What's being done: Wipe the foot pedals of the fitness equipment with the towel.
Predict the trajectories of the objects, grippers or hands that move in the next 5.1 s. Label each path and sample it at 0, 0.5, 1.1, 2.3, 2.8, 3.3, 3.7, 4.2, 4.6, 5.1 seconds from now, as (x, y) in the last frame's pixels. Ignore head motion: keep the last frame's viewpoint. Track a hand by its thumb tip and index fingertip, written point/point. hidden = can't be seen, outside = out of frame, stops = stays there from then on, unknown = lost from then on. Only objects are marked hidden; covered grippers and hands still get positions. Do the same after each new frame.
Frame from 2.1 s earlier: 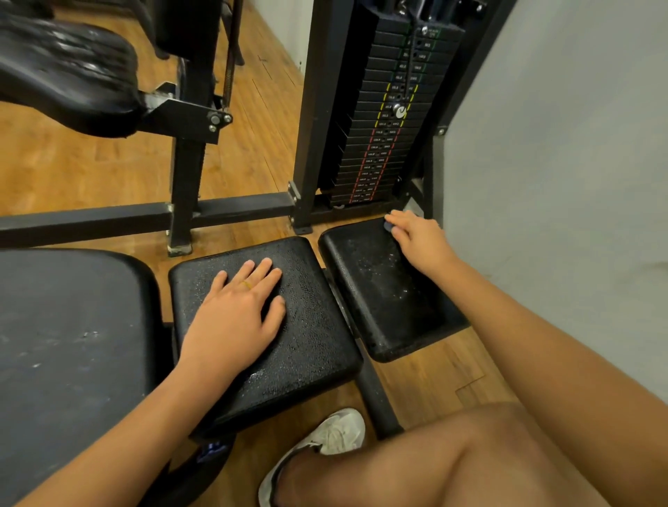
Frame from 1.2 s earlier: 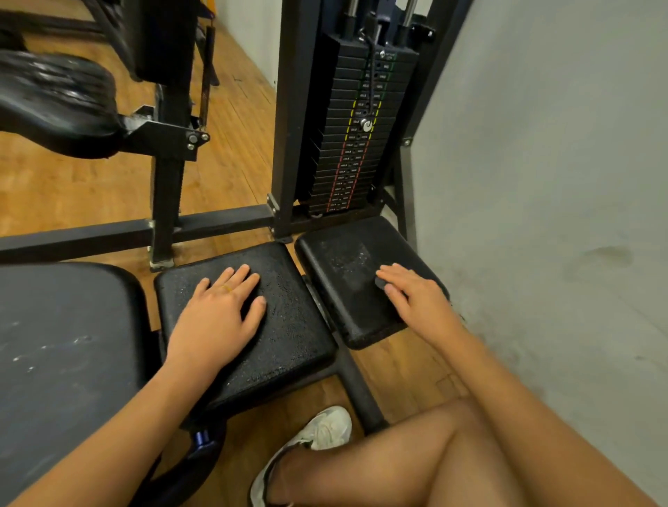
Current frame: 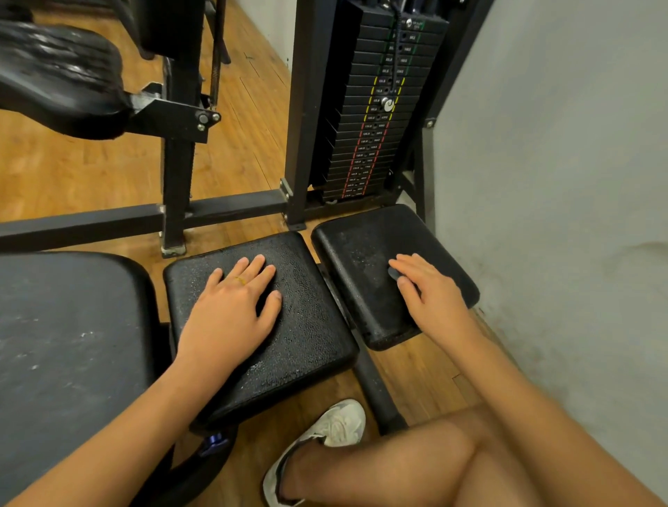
small dark blue towel: (394, 273) (374, 238) (357, 217) (358, 255) (352, 292) (318, 249) (423, 221) (414, 207) (418, 211) (436, 231)
left hand: (278, 293)/(270, 270) (275, 294)/(270, 266) (275, 289)/(272, 260) (272, 288)/(269, 261) (273, 288)/(268, 261) (273, 289)/(269, 259) (303, 282)/(296, 249) (311, 278)/(299, 247) stops
right hand: (402, 276)/(391, 258) (382, 241)/(373, 226) (364, 220)/(355, 207) (366, 257)/(353, 241) (362, 295)/(345, 276) (329, 251)/(310, 242) (430, 226)/(420, 214) (414, 212)/(409, 203) (419, 216)/(410, 204) (435, 238)/(427, 230)

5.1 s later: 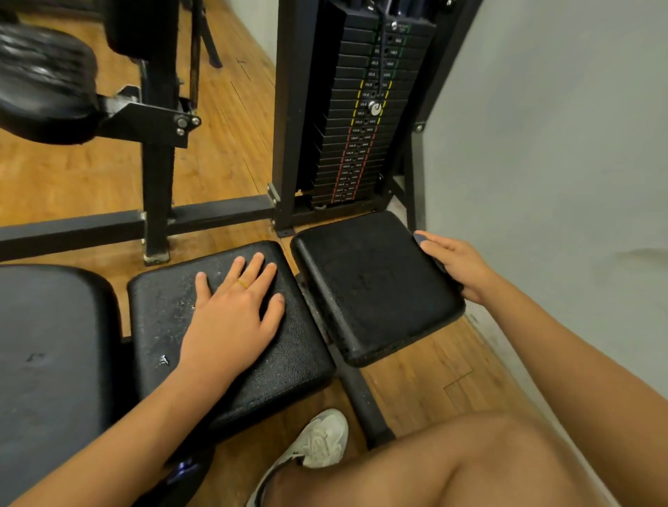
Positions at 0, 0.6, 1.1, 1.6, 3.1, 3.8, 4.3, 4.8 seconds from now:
small dark blue towel: (421, 239) (397, 210) (468, 305) (433, 321) (468, 317) (461, 287) (372, 206) (304, 226)
left hand: (282, 293)/(273, 261) (280, 292)/(272, 262) (278, 295)/(273, 263) (246, 367)/(254, 315) (245, 362)/(250, 313) (240, 362)/(248, 310) (240, 357)/(249, 312) (246, 357)/(250, 314)
right hand: (420, 246)/(412, 238) (396, 216)/(390, 210) (448, 274)/(437, 268) (430, 326)/(444, 314) (466, 316)/(463, 309) (461, 294)/(468, 281) (379, 205)/(366, 204) (305, 221)/(293, 230)

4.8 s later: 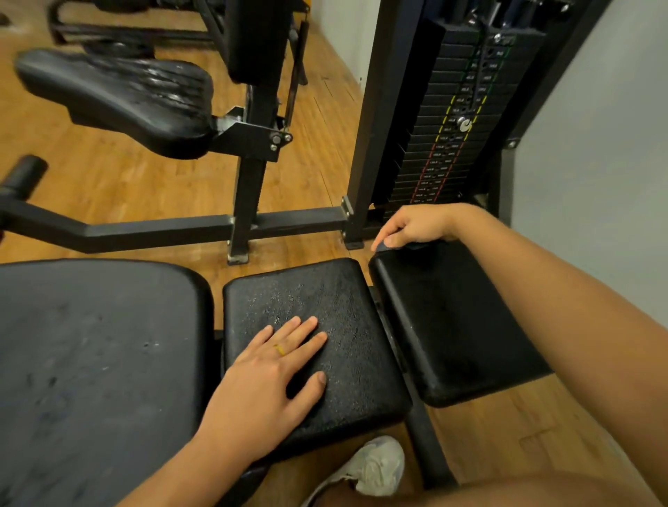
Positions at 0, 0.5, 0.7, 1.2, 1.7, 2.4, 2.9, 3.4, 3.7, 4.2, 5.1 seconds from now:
small dark blue towel: (384, 247) (392, 246) (383, 247) (428, 239) (328, 258) (331, 258) (242, 274) (322, 258) (304, 251) (163, 258) (100, 256)
left hand: (324, 376)/(329, 332) (325, 374)/(328, 331) (325, 373)/(328, 331) (323, 374)/(328, 329) (94, 395)/(110, 340) (99, 392)/(112, 336) (101, 387)/(112, 336) (98, 388)/(112, 336) (63, 403)/(98, 334) outside outside
right hand: (386, 242)/(372, 250) (395, 241)/(382, 251) (385, 243)/(370, 251) (431, 236)/(417, 242) (313, 255)/(303, 262) (315, 257)/(301, 263) (234, 272)/(221, 278) (312, 255)/(300, 259) (296, 243)/(289, 241) (162, 252)/(155, 259) (100, 254)/(88, 258)

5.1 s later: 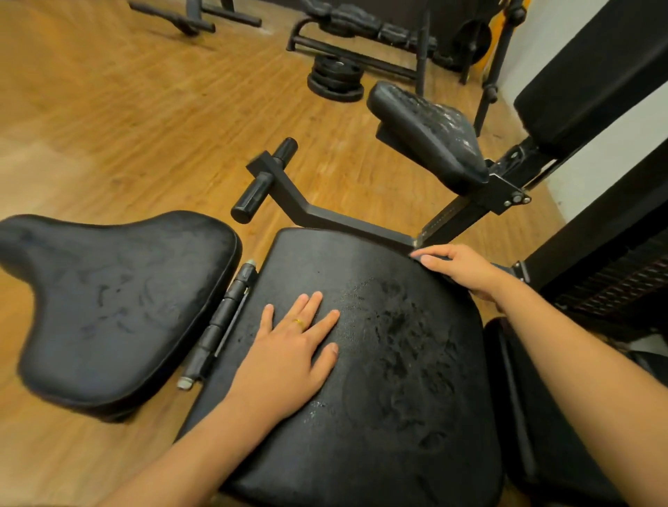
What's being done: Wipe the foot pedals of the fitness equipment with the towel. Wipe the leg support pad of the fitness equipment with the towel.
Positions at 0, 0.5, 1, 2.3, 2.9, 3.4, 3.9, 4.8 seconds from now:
small dark blue towel: (420, 258) (338, 228) (375, 239) (450, 276) (441, 290) (440, 321) (440, 317) outside
left hand: (336, 344)/(337, 309) (336, 339)/(339, 306) (334, 347)/(335, 322) (343, 336)/(345, 311) (353, 333)/(350, 300) (348, 330)/(348, 299) (342, 330)/(342, 302) unknown
right hand: (420, 256)/(409, 256) (342, 228)/(331, 227) (371, 238)/(358, 234) (451, 273)/(438, 272) (448, 304)/(441, 280) (439, 326)/(442, 303) (439, 326)/(435, 307) outside/(194, 487)

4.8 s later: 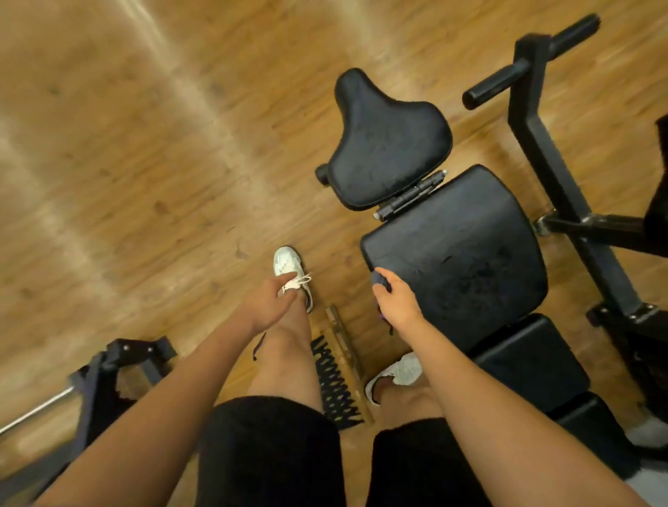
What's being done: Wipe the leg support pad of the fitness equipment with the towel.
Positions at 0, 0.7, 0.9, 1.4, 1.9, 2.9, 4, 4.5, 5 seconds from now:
small dark blue towel: (380, 280) (287, 168) (278, 114) outside outside outside outside outside outside
left hand: (294, 290)/(295, 275) (105, 215)/(121, 200) (90, 157)/(110, 146) outside outside outside outside outside outside
right hand: (376, 281)/(375, 269) (272, 170)/(277, 153) (262, 114)/(271, 102) outside outside outside outside outside outside

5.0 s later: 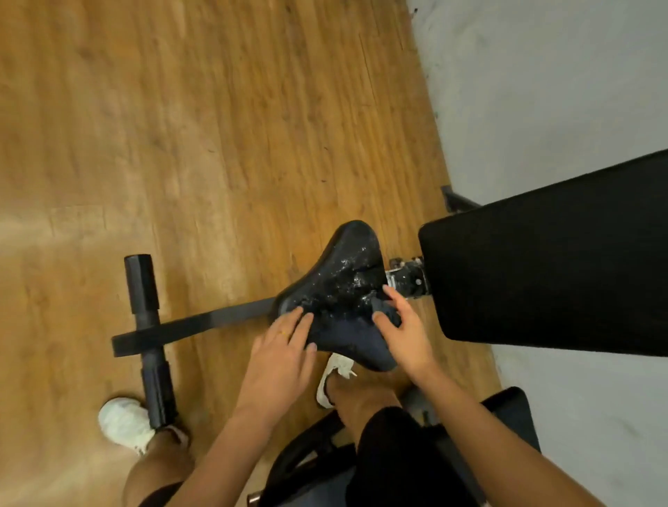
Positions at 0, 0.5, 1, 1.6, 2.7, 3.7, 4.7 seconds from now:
small dark blue towel: (385, 309) (389, 255) (387, 252) (386, 253) (378, 242) (378, 240) (384, 284)
left hand: (313, 343)/(308, 313) (333, 314)/(324, 289) (332, 316)/(323, 289) (334, 316)/(324, 290) (335, 311)/(327, 291) (331, 311)/(323, 292) (327, 311)/(323, 293)
right hand: (376, 313)/(385, 286) (384, 255)/(392, 238) (384, 250)/(386, 239) (386, 251)/(385, 239) (383, 246)/(378, 235) (381, 244)/(377, 232) (387, 291)/(385, 278)

